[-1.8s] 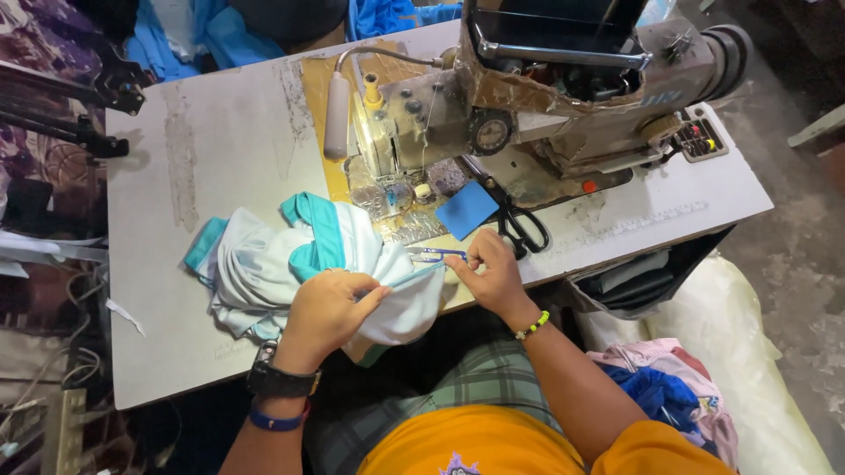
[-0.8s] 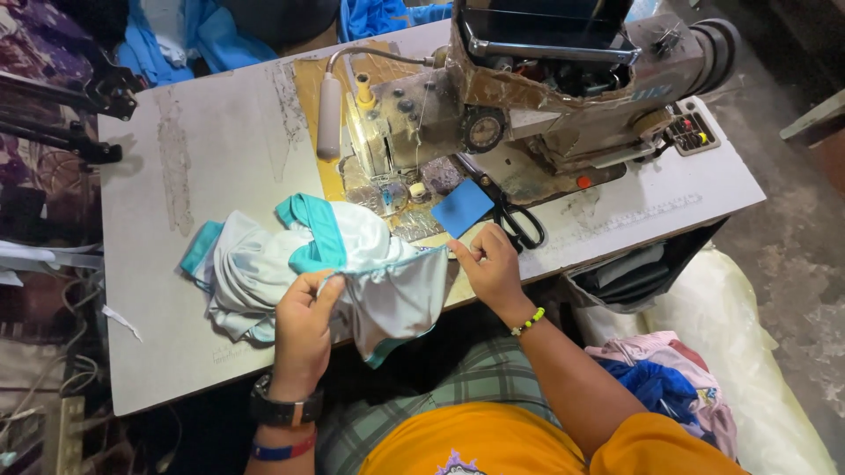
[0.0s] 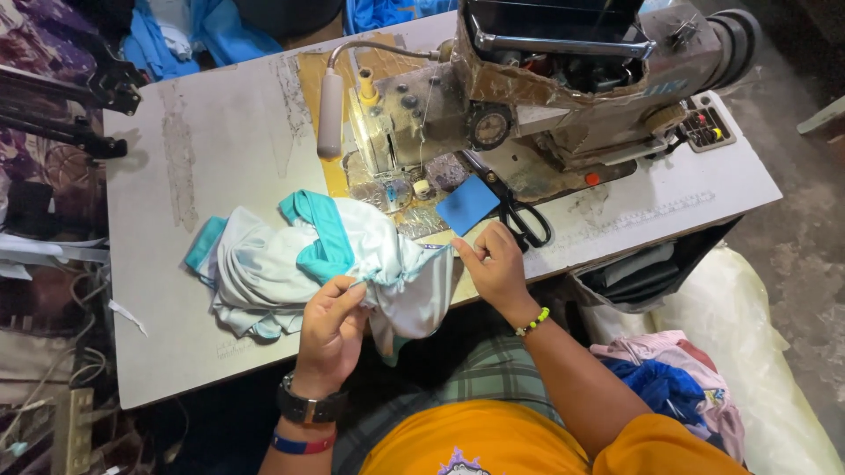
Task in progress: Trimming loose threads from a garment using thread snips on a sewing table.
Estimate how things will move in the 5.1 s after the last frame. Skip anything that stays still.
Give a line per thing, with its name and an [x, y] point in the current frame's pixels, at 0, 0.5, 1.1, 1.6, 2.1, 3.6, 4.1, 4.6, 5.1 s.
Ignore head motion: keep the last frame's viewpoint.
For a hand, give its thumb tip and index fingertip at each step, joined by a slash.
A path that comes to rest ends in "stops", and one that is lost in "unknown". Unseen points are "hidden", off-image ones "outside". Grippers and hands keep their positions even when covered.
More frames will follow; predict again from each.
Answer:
left hand: [366, 283]/[364, 290] [367, 277]/[367, 270] [340, 275]/[345, 283] [312, 261]/[310, 259] [321, 275]/[315, 273] [325, 301]/[314, 303] [320, 311]/[309, 315] [337, 306]/[337, 279] [320, 295]/[323, 290]

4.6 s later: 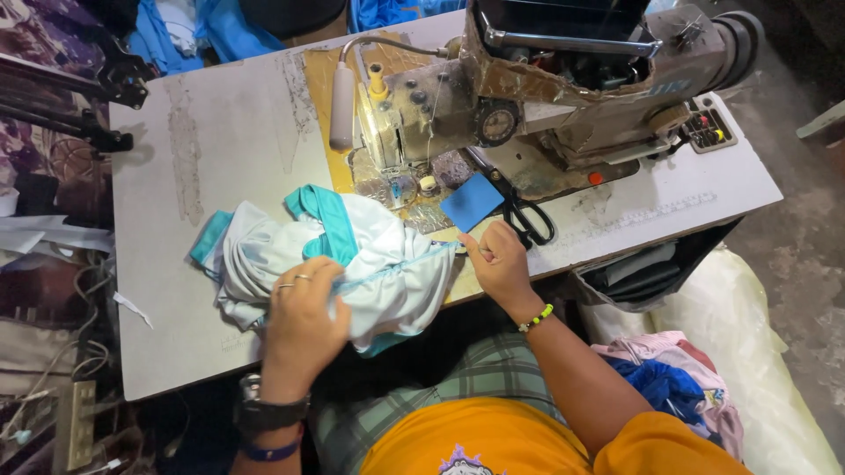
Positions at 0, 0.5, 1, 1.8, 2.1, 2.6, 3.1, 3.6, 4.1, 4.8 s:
left hand: [342, 299]/[342, 272] [325, 288]/[328, 283] [338, 286]/[345, 284] [427, 267]/[432, 252] [392, 275]/[394, 281] [399, 265]/[406, 269] [406, 267]/[414, 268] [371, 301]/[381, 281] [396, 324]/[382, 313] [353, 249]/[346, 256]
right hand: [459, 235]/[494, 262] [452, 239]/[491, 263] [451, 244]/[488, 264] [455, 240]/[492, 265] [453, 241]/[491, 266] [455, 241]/[494, 265] [482, 230]/[477, 246] [453, 247]/[468, 251] [455, 237]/[471, 248] [450, 239]/[470, 259]

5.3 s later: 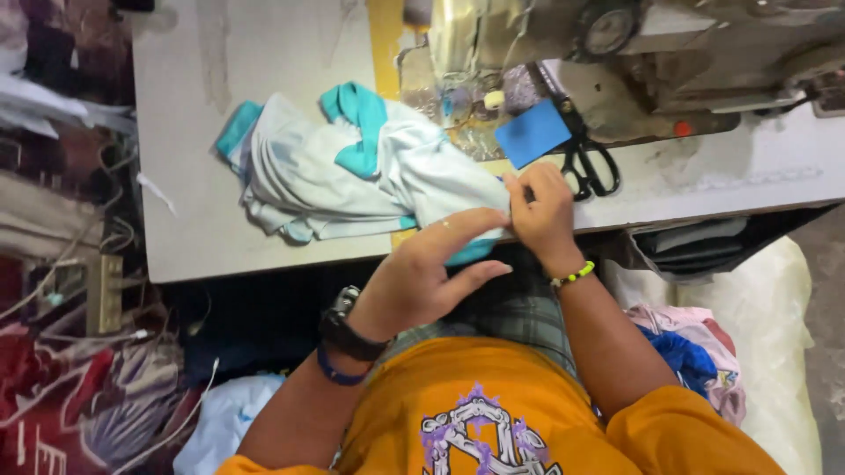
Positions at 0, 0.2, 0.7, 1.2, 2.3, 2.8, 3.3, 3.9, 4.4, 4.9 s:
left hand: [506, 266]/[507, 219] [410, 191]/[412, 196] [420, 160]/[418, 152] [386, 187]/[379, 177] [395, 213]/[388, 210] [372, 226]/[364, 228] [365, 226]/[353, 235] [390, 228]/[386, 223] [396, 225]/[395, 224] [392, 216]/[398, 207]

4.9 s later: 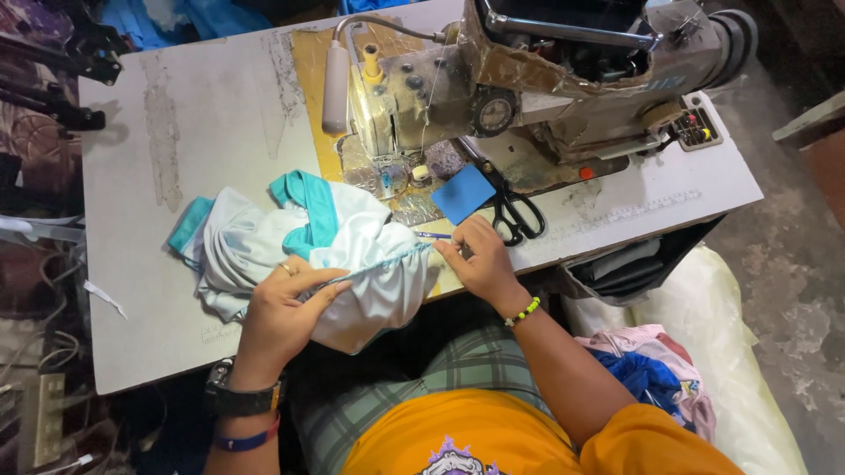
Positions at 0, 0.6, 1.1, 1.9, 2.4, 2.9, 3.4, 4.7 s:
left hand: [341, 285]/[345, 276] [355, 276]/[355, 274] [358, 285]/[352, 273] [377, 276]/[394, 264] [400, 280]/[390, 275] [423, 265]/[419, 266] [413, 262]/[410, 256] [301, 265]/[291, 280]

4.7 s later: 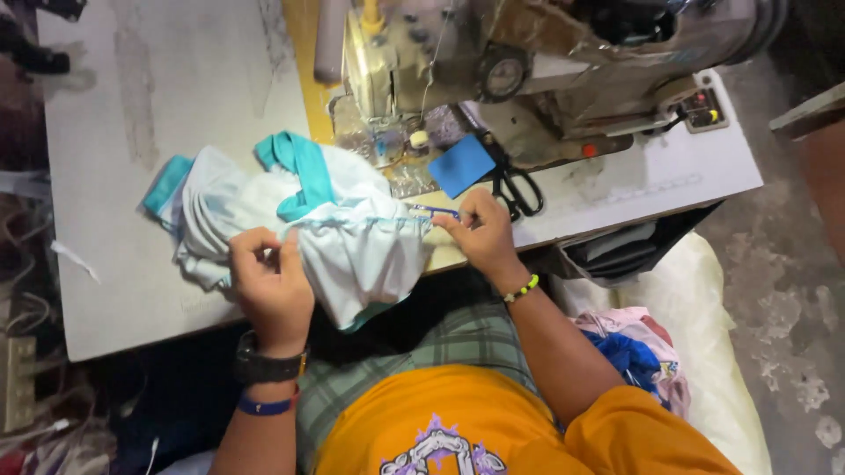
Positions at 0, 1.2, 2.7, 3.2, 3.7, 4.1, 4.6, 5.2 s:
left hand: [288, 232]/[277, 248] [327, 224]/[322, 214] [337, 243]/[326, 237] [306, 244]/[294, 242] [357, 255]/[350, 238] [319, 232]/[308, 235] [375, 237]/[373, 237] [409, 238]/[406, 238]

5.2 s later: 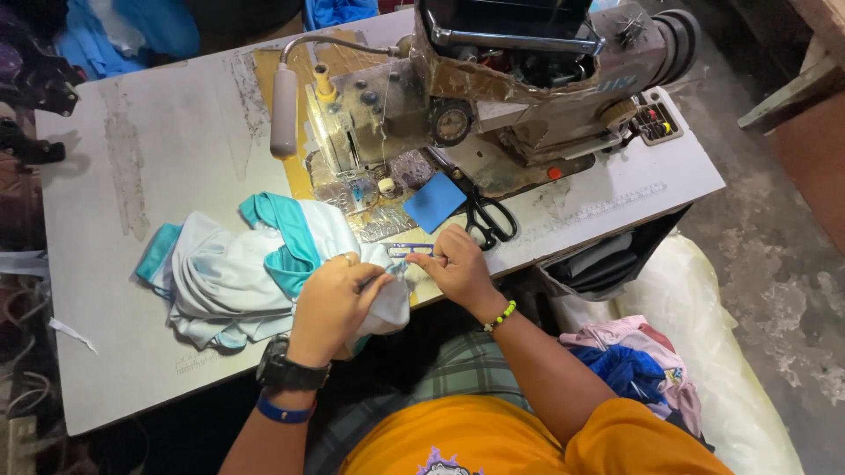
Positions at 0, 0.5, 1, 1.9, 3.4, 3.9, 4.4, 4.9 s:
white and teal garment: [271, 277] [270, 276] [270, 276] [281, 274] [276, 274] [279, 269] [280, 261] [272, 272]
left hand: [385, 278]/[382, 278] [376, 273]/[369, 277] [378, 275]/[372, 279] [337, 319]/[326, 312] [344, 267]/[324, 255] [297, 269]/[286, 277] [219, 283]/[243, 267] [278, 283]/[267, 280]
right hand: [409, 253]/[448, 266] [406, 257]/[445, 269] [406, 257]/[446, 269] [412, 246]/[409, 240] [412, 252]/[415, 255] [413, 252]/[416, 250] stops

